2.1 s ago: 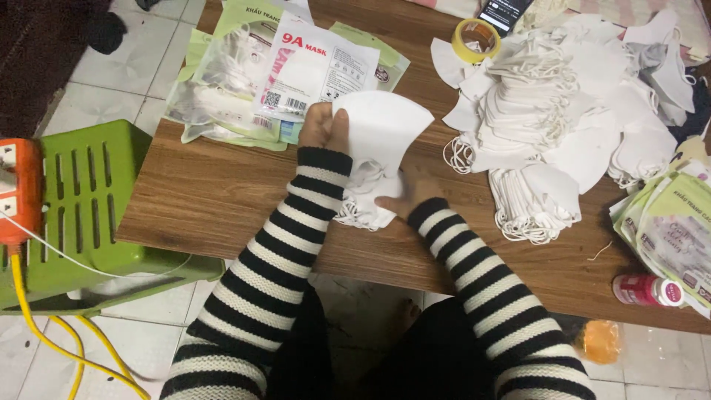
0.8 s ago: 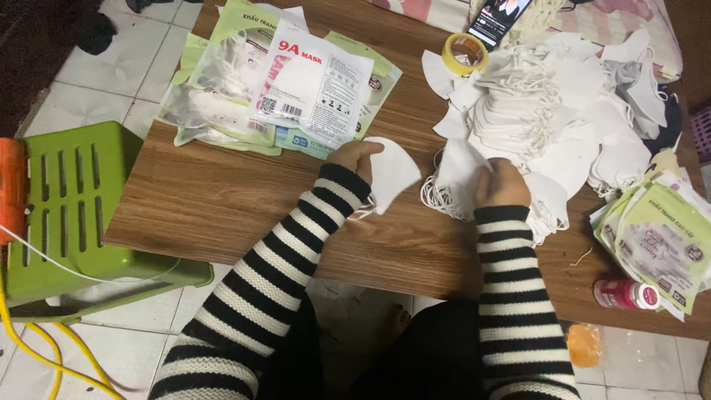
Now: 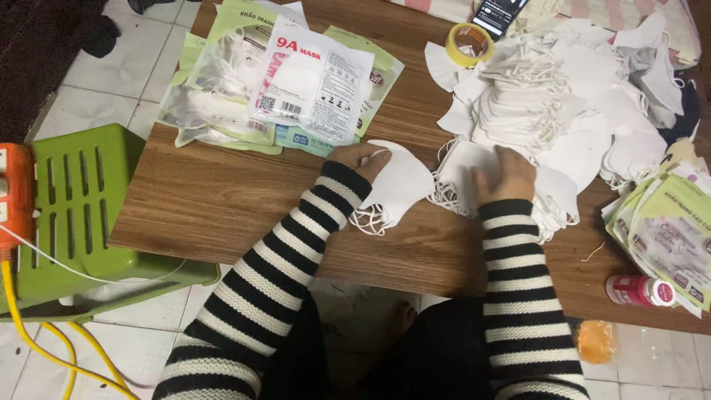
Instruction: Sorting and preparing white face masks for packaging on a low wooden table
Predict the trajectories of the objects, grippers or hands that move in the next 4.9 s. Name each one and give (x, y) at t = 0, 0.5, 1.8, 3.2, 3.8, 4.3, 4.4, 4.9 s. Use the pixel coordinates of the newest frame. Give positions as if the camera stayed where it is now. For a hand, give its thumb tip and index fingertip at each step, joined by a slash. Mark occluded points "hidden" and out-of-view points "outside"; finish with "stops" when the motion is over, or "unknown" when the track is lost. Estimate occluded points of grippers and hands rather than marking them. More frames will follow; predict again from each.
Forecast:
white face mask: hidden hidden (465, 174) (411, 189) (407, 184) (405, 182) (401, 179) hidden
white face mask: hidden hidden hidden hidden hidden hidden (462, 176) (414, 197)
right hand: (477, 171)/(497, 148) (483, 183)/(500, 153) (483, 182)/(493, 172) (428, 181)/(435, 177) (471, 188)/(492, 164) (480, 183)/(494, 159) (483, 170)/(490, 162) (433, 181)/(438, 175)

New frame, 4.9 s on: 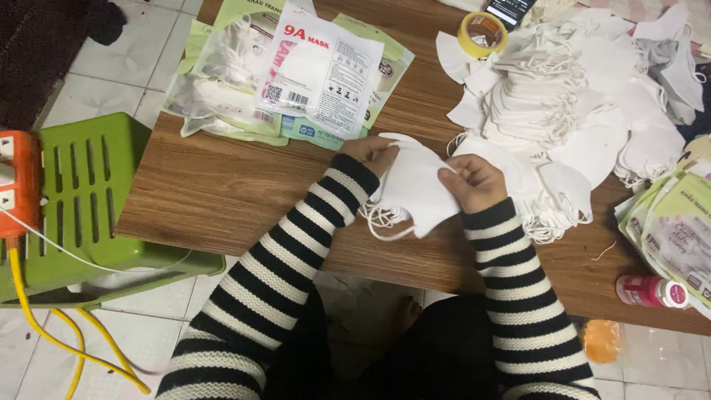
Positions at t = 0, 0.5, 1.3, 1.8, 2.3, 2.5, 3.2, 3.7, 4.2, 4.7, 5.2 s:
stack of white face masks: (396, 184) (407, 185) (408, 178) (406, 177) (402, 175) (397, 177) (410, 184) (411, 183) (414, 183) (413, 184) (396, 190)
white face mask: (422, 189) (419, 186) (411, 176) (410, 175) hidden hidden hidden hidden hidden hidden hidden
white face mask: hidden hidden hidden (476, 164) (478, 155) (448, 177) (417, 181) (416, 179) (418, 179) hidden hidden
white face mask: hidden hidden hidden hidden hidden hidden hidden hidden (475, 168) (487, 157) (433, 179)
left hand: (395, 148)/(395, 143) (400, 153)/(397, 143) (397, 141)/(394, 143) (400, 151)/(396, 144) (395, 149)/(393, 142) (395, 149)/(393, 144) (399, 154)/(394, 148) (400, 154)/(395, 149) (403, 155)/(398, 147) (401, 154)/(402, 125) (408, 144)/(400, 145)
right hand: (442, 172)/(448, 166) (440, 166)/(442, 162) (488, 179)/(508, 150) (502, 168)/(509, 158) (517, 151)/(521, 149) (479, 165)/(483, 159) (453, 164)/(454, 161) (479, 182)/(505, 151) (491, 172)/(500, 165) (517, 151)/(524, 147) (458, 166)/(461, 163)

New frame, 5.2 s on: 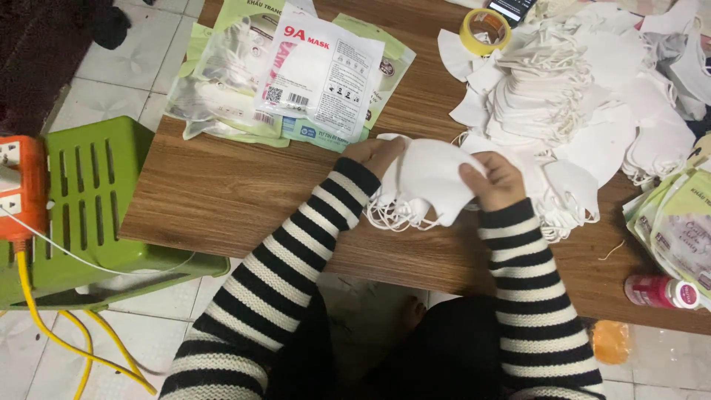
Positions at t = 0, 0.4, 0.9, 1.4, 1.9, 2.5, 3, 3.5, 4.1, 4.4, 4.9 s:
stack of white face masks: (398, 189) (420, 187) (421, 190) (421, 191) (418, 195) (405, 186) (405, 185) (411, 192) (416, 184) stops
white face mask: (435, 178) (427, 184) (425, 188) (426, 188) hidden hidden hidden hidden hidden hidden hidden
white face mask: hidden hidden hidden (480, 172) (477, 172) (454, 172) (482, 182) (429, 187) (422, 180) stops
left hand: (409, 142)/(401, 143) (410, 160)/(404, 155) (409, 163)/(403, 157) (411, 166)/(404, 161) (408, 172)/(404, 166) (398, 143)/(398, 145) (404, 146)/(401, 142) (409, 153)/(410, 147) (401, 147)/(402, 141) stops
right hand: (460, 164)/(464, 161) (473, 157)/(478, 154) (489, 180)/(512, 150) (505, 166)/(515, 153) (494, 176)/(508, 158) (471, 167)/(480, 157) (483, 185)/(475, 156) (446, 165)/(452, 160) (483, 183)/(509, 155) (481, 181)/(497, 154) (471, 179)/(483, 161)

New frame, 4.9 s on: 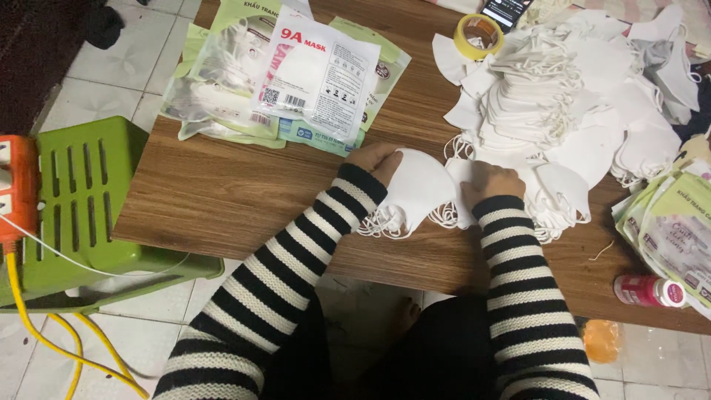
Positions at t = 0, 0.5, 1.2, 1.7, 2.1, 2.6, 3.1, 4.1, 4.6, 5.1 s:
stack of white face masks: (414, 189) (413, 189) (395, 193) (411, 202) (411, 188) (412, 187) (407, 188) (396, 201) stops
white face mask: hidden (462, 187) (430, 200) (420, 200) (415, 185) (417, 183) (412, 183) hidden hidden hidden
white face mask: hidden hidden hidden hidden hidden hidden (468, 174) (421, 195) (422, 189) (424, 189)
right hand: (465, 184)/(477, 167) (467, 184)/(476, 169) (444, 178)/(450, 173) (427, 180)/(435, 173) (463, 184)/(475, 163) (466, 187)/(482, 168) (491, 161)/(496, 154) (439, 177)/(446, 167) (435, 174)/(443, 167) (437, 170)/(445, 167)

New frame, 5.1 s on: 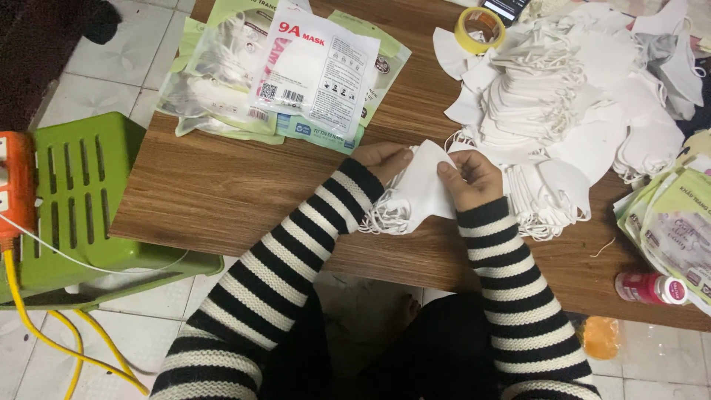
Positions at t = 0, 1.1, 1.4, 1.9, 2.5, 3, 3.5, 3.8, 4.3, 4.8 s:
stack of white face masks: (398, 196) (411, 195) (404, 174) (402, 172) (400, 172) (398, 174) (404, 190) (403, 177) stops
white face mask: (425, 184) (421, 192) (408, 166) (405, 166) hidden hidden hidden hidden hidden hidden
white face mask: hidden hidden (461, 172) (454, 186) (453, 188) (467, 154) (409, 187) (405, 172) (403, 172) hidden
left hand: (410, 153)/(413, 150) (418, 178)/(421, 148) (391, 148)/(394, 137) (396, 153)/(399, 142) (381, 165)/(396, 141) (389, 149)/(391, 132) (419, 159)/(395, 182) (388, 147)/(385, 166) (391, 144)/(388, 152) (392, 144)/(389, 153)
right hand: (438, 165)/(446, 162) (437, 164)/(439, 163) (474, 158)/(477, 153) (465, 181)/(487, 162) (465, 184)/(480, 162) (499, 151)/(503, 149) (424, 170)/(429, 163) (458, 167)/(477, 151) (442, 186)/(460, 175) (451, 176)/(467, 149)

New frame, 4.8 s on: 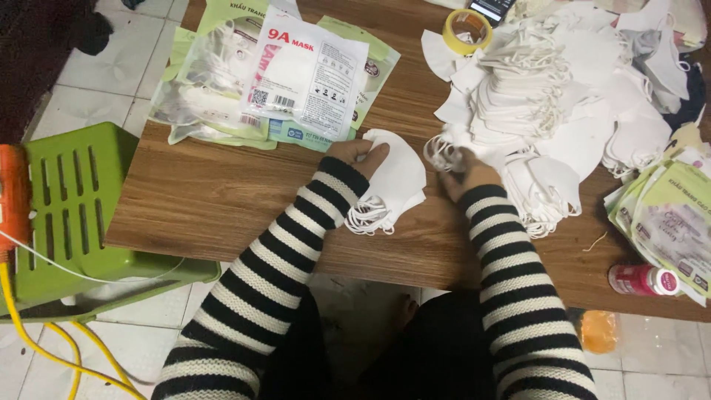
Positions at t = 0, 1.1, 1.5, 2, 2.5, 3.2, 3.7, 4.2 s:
stack of white face masks: (391, 178) (393, 195) (391, 194) (385, 197) (384, 205) stops
few white face masks: (453, 150) (446, 166) (446, 169) (444, 166) (442, 160) stops
white face mask: hidden hidden (449, 165) (435, 173) (415, 178) (390, 140) (389, 143) (384, 138)
white face mask: hidden hidden hidden hidden hidden (443, 163) (445, 166) (455, 149)
left hand: (384, 147)/(382, 156) (391, 170)/(379, 180) (386, 147)/(374, 137) (386, 149)/(387, 148) (394, 153)/(395, 153) (357, 121)/(363, 122) (358, 124)/(366, 128) (364, 128)/(367, 128)
right hand: (445, 177)/(459, 150) (450, 176)/(476, 142) (472, 161)/(477, 158) (464, 154)/(471, 149) (440, 162)/(447, 159) (449, 177)/(469, 147) (458, 175)/(467, 151) (483, 146)/(494, 144)

